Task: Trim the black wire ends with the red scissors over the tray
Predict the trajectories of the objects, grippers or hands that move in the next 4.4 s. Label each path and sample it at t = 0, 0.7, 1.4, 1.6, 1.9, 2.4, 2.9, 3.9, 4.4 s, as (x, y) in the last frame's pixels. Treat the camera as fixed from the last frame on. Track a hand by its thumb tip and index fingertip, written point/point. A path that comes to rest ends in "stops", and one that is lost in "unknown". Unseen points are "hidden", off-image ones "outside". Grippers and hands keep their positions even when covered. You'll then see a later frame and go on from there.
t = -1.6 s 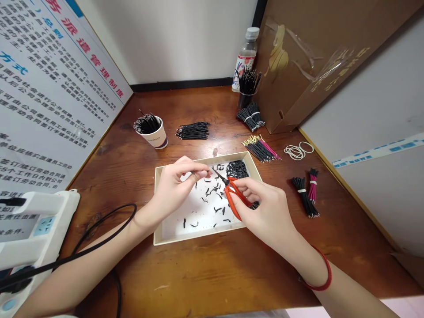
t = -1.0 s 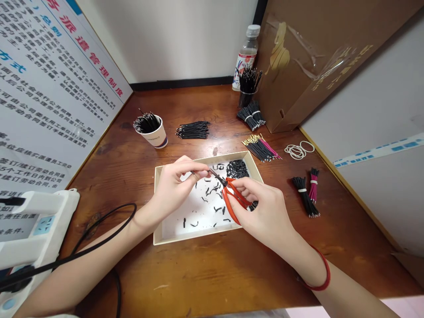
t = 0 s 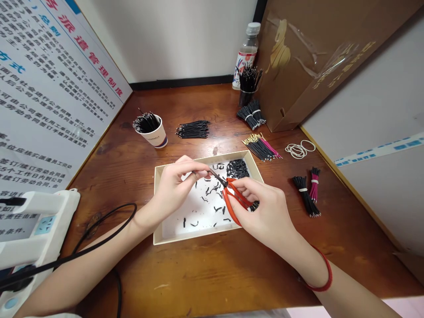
red-handled scissors: (231, 193) (234, 190) (231, 189) (238, 185) (238, 184) (239, 187) (233, 192) stops
short black wire: (205, 170) (202, 168) (198, 175) (196, 178) (205, 173) (210, 176) (207, 172) stops
left hand: (206, 170)/(214, 173) (205, 166)/(207, 169) (207, 169)/(196, 172) (207, 167)/(198, 172) (210, 173)/(207, 175) (213, 178)/(211, 178) (212, 174)/(213, 173) stops
right hand: (228, 193)/(229, 196) (233, 190)/(230, 192) (231, 188)/(230, 184) (236, 185)/(234, 180) (236, 185)/(234, 182) (235, 187)/(234, 181) (233, 192)/(230, 190) (233, 192)/(230, 192) (232, 193)/(230, 195)

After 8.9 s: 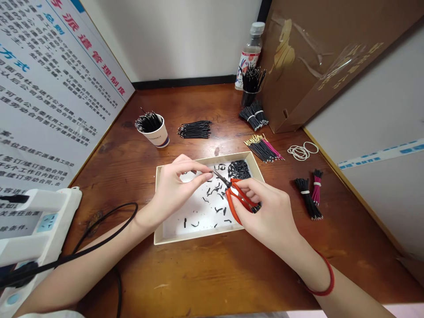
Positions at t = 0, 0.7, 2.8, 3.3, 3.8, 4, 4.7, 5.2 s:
red-handled scissors: (234, 193) (233, 194) (237, 196) (237, 196) (237, 196) (232, 197) (255, 187) (249, 182)
short black wire: (209, 172) (207, 173) (208, 174) (209, 175) (209, 174) (208, 171) (222, 187) (223, 185)
left hand: (212, 174)/(213, 173) (211, 174)/(213, 173) (211, 177)/(208, 178) (211, 176)/(209, 179) (211, 173)/(211, 175) (210, 172)/(210, 173) (231, 197)/(221, 197) (232, 195)/(223, 197)

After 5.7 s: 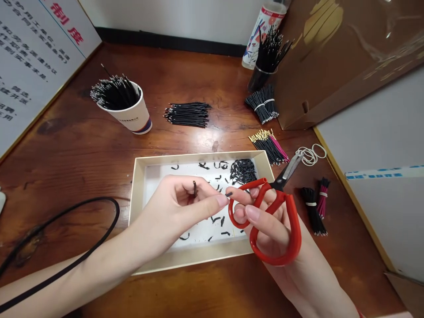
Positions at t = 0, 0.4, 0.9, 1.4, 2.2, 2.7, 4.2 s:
red-handled scissors: (272, 207) (273, 207) (272, 209) (255, 204) (224, 122) (247, 211) (253, 196)
short black wire: (227, 195) (228, 196) (227, 198) (221, 203) hidden hidden hidden
short black wire: hidden hidden hidden hidden (211, 177) (216, 182) (218, 195)
left hand: (230, 198)/(220, 216) (230, 199)/(221, 215) (232, 203)/(217, 210) (227, 199)/(220, 193) (215, 181)/(214, 178) (218, 189)/(214, 186) (227, 211)/(209, 200)
right hand: (240, 205)/(239, 199) (244, 211)/(245, 208) (245, 210)/(246, 208) (239, 206)/(257, 188) (208, 130)/(223, 123) (241, 207)/(241, 196) (222, 195)/(242, 188)

